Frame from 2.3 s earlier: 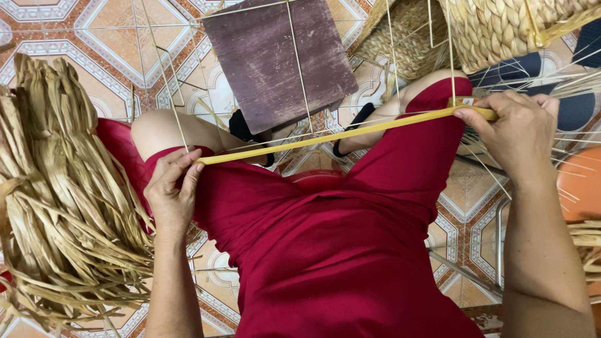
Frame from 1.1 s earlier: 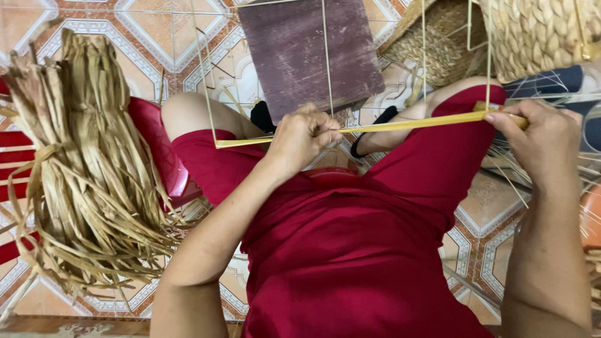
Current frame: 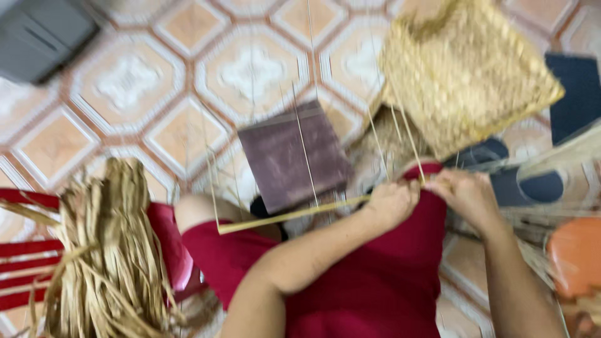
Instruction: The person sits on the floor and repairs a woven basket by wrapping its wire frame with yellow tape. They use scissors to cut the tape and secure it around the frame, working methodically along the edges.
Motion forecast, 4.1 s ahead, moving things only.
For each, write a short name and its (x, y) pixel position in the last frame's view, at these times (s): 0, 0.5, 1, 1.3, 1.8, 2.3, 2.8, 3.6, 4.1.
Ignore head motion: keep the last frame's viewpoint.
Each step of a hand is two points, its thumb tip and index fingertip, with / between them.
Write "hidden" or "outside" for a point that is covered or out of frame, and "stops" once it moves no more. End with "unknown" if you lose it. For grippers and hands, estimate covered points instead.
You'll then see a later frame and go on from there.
rectangular wire basket frame: (305, 150) (309, 146) (306, 153) (307, 152) (305, 145) (297, 139) (286, 156) (279, 159) (293, 160)
roll of yellow tape: (432, 184) (429, 179) (428, 178) (429, 177) (433, 180) (419, 164) (364, 241) (268, 257) (471, 220)
left hand: (409, 193)/(411, 185) (306, 209)/(314, 189) (295, 218)/(296, 214) (309, 210)/(295, 203) (413, 188)/(412, 182) (422, 200)/(408, 189) (322, 264)/(299, 261) (229, 246)/(227, 232) (226, 245)/(226, 239)
right hand: (427, 186)/(435, 184) (423, 181)/(430, 177) (422, 180)/(430, 177) (423, 181)/(429, 177) (428, 187)/(437, 182) (433, 198)/(438, 182) (389, 255)/(389, 230) (286, 301)/(285, 269) (462, 267)/(446, 232)

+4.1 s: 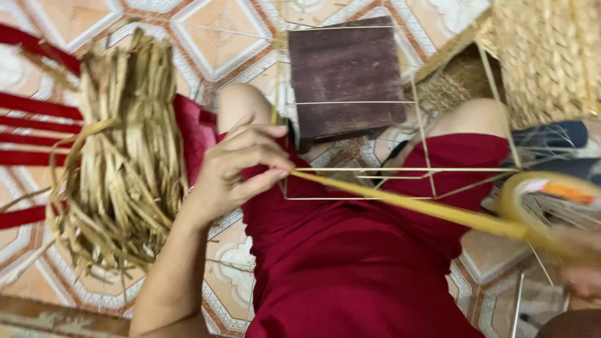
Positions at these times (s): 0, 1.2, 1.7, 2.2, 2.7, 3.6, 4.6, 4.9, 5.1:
rectangular wire basket frame: (390, 94) (393, 93) (379, 98) (381, 88) (366, 160) (396, 105) (404, 113) (400, 114) (405, 107)
roll of yellow tape: (554, 214) (513, 160) (501, 154) (520, 185) (428, 192) (291, 144) outside outside (588, 139)
left hand: (281, 175)/(283, 168) (348, 175)/(335, 168) (416, 186)/(422, 170) (504, 206)/(511, 182) (384, 258)/(311, 222) (247, 115)/(252, 103) (222, 123)/(226, 120) (219, 120)/(223, 119) (232, 117)/(232, 106)
right hand: (520, 258)/(514, 219) (501, 194)/(505, 166) (488, 173)/(496, 170) (500, 195)/(538, 148) (449, 172)/(463, 156) (295, 187)/(302, 146) outside (591, 147)/outside (589, 150)/outside

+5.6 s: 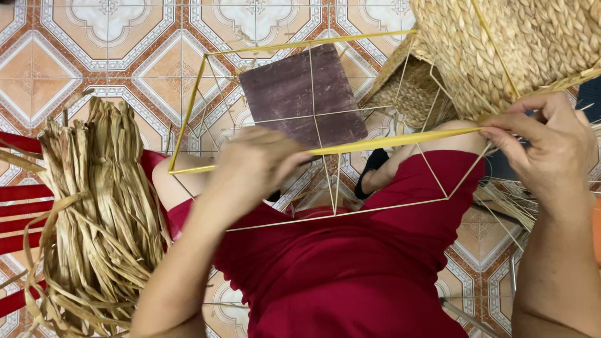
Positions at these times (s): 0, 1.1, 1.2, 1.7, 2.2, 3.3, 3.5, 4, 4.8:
rectangular wire basket frame: (324, 131) (324, 123) (326, 123) (329, 127) (375, 150) (335, 147) stops
roll of yellow tape: (502, 124) (480, 128) (481, 127) (527, 147) (444, 220) (562, 189) (544, 189) (529, 158) (481, 157)
left hand: (306, 158)/(295, 156) (243, 162)/(218, 161) (246, 164)/(230, 143) (504, 142)/(502, 140) (407, 259)/(360, 225) (258, 256)/(254, 251) (255, 252)/(251, 249) (249, 250)/(247, 251) (370, 214)/(370, 217)
right hand: (484, 133)/(494, 125) (491, 125)/(493, 121) (494, 123)/(493, 119) (512, 151)/(535, 119) (438, 221)/(445, 202) (536, 229)/(531, 198) (529, 210)/(550, 184) (501, 171)/(530, 155) (464, 177)/(469, 163)

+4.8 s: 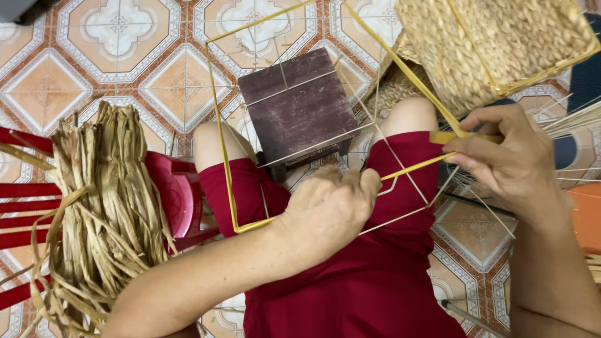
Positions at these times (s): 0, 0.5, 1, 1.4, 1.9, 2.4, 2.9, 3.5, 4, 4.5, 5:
rectangular wire basket frame: (324, 127) (329, 126) (343, 108) (330, 111) (318, 111) (328, 104) (333, 96) (346, 91) (337, 94) (300, 105) (332, 110)
roll of yellow tape: (460, 139) (452, 148) (401, 111) (305, 132) (325, 142) (551, 92) (487, 130) (425, 142) (406, 141) (374, 101) (289, 162)
left hand: (355, 190)/(355, 192) (469, 157)/(462, 146) (358, 142)/(375, 139) (263, 167)/(245, 160) (294, 160)/(265, 162) (279, 169)/(262, 167) (275, 181)/(264, 176) (322, 165)/(323, 151) (377, 159)/(357, 153) (373, 110)/(367, 116) (241, 169)/(259, 186)
right hand: (446, 159)/(450, 146) (455, 165)/(466, 154) (397, 134)/(415, 120) (317, 174)/(317, 140) (304, 191)/(282, 124) (508, 113)/(489, 80) (469, 139)/(464, 117) (462, 139)/(447, 124) (449, 164)/(420, 149) (392, 131)/(380, 109) (286, 182)/(290, 161)

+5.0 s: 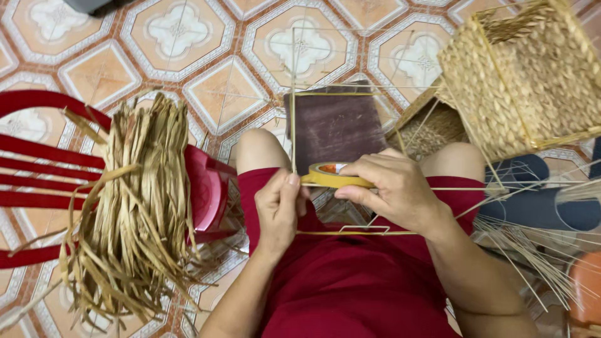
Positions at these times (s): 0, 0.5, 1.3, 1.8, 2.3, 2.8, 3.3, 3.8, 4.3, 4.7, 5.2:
rectangular wire basket frame: (390, 136) (377, 136) (391, 131) (392, 128) (386, 127) (387, 128) (367, 131) (361, 157) (384, 162) (373, 153) (373, 149)
roll of yellow tape: (342, 176) (335, 146) (585, 212) (539, 186) (502, 178) (473, 178) (481, 204) (408, 215) (297, 165) (306, 188) (567, 175)
left hand: (293, 174)/(304, 194) (310, 169)/(295, 163) (294, 174)/(289, 169) (291, 182)/(286, 169) (369, 187)/(369, 175) (432, 192)/(451, 177) (497, 227)/(491, 212) (369, 252)/(319, 235) (256, 158)/(259, 154) (258, 171)/(259, 162) (247, 169)/(246, 167)
right hand: (335, 194)/(341, 175) (315, 143)/(320, 128) (567, 221)/(567, 202) (529, 191)/(538, 171) (487, 193)/(488, 178) (486, 188)/(488, 171) (481, 201)/(490, 190) (417, 193)/(426, 181) (309, 167)/(327, 157) (306, 225)/(313, 193) (523, 195)/(534, 165)

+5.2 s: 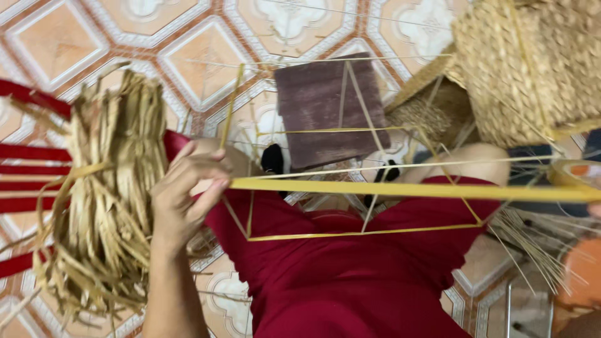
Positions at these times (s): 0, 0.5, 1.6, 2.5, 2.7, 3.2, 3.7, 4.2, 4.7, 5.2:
roll of yellow tape: (580, 178) (595, 177) (595, 167) (585, 158) (590, 155) (589, 155) (598, 160) (554, 154) (522, 153) (511, 154)
left hand: (226, 178)/(224, 175) (225, 183)/(217, 184) (225, 174)/(223, 174) (224, 172)/(222, 172) (227, 170)/(226, 171) (237, 177)/(238, 171) (239, 180)/(234, 179) (310, 172)/(318, 156) (340, 174)/(316, 163) (435, 165)/(446, 157)
right hand: (529, 197)/(543, 165) (582, 181)/(595, 168) (572, 167)/(586, 157) (587, 157)/(582, 154) (566, 151)/(570, 146) (563, 152)/(571, 146) (572, 155)/(575, 148) (561, 154)/(544, 149) (535, 157)/(541, 152) (530, 157)/(534, 149)

